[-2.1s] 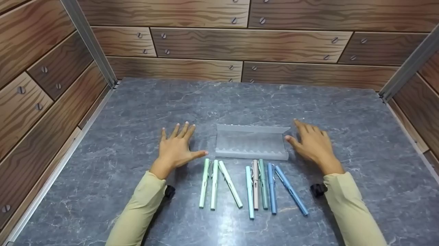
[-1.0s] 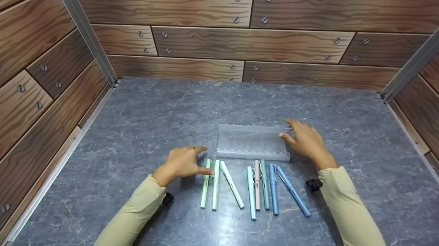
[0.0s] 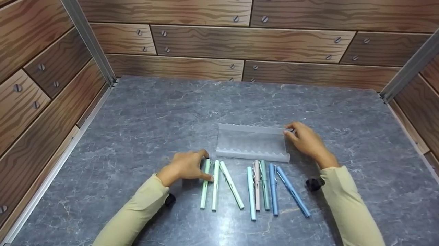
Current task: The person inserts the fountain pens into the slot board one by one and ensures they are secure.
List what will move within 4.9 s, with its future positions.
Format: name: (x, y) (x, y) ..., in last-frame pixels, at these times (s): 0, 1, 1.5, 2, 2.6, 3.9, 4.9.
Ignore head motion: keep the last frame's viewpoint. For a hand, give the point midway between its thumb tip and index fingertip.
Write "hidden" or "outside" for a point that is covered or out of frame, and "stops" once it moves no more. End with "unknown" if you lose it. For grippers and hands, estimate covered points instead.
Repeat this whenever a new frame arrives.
light green fountain pen: (205, 184) (201, 180) (203, 168) (207, 157) (211, 142) (218, 130) (220, 132)
left hand: (217, 171) (215, 167) (215, 154) (217, 143) (219, 130) (223, 121) (227, 126)

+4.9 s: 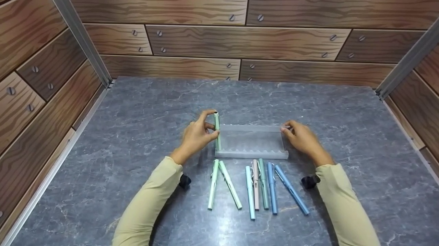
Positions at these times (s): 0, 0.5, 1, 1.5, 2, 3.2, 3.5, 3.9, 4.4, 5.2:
left hand: (225, 125) (227, 125) (229, 123) (225, 125) (224, 132) (224, 154) (224, 160) (224, 168) (223, 170) (221, 172)

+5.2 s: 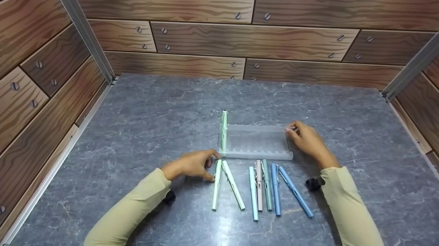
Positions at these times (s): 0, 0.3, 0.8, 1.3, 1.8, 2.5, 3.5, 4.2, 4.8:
light green fountain pen: (217, 184) (217, 185) (216, 185) (215, 182) (214, 181) (213, 182) (215, 177) (218, 169) (222, 157)
left hand: (224, 172) (224, 172) (222, 172) (222, 168) (223, 168) (223, 168) (222, 163) (225, 155) (228, 144)

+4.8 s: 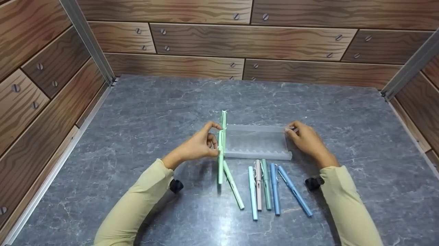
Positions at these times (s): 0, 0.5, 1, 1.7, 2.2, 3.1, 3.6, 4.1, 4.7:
light green fountain pen: (221, 157) (223, 153) (226, 146) (226, 136) (227, 132) (228, 132) stops
left hand: (227, 144) (230, 141) (229, 136) (229, 127) (231, 124) (234, 124) (234, 126) (236, 127) (238, 125)

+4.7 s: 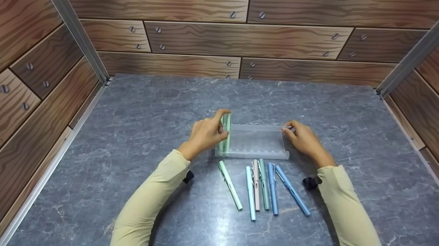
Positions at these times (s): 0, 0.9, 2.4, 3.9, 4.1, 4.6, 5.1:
left hand: (235, 125) (235, 126) (233, 157) (230, 173) stops

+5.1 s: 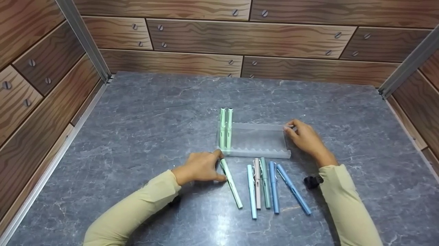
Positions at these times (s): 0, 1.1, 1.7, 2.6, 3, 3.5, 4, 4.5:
light green fountain pen: (231, 183) (226, 180) (224, 175) (224, 170) (228, 164) (231, 155) (234, 147) (235, 142)
left hand: (231, 171) (228, 168) (227, 163) (228, 157) (232, 150) (235, 143) (238, 136) (239, 133)

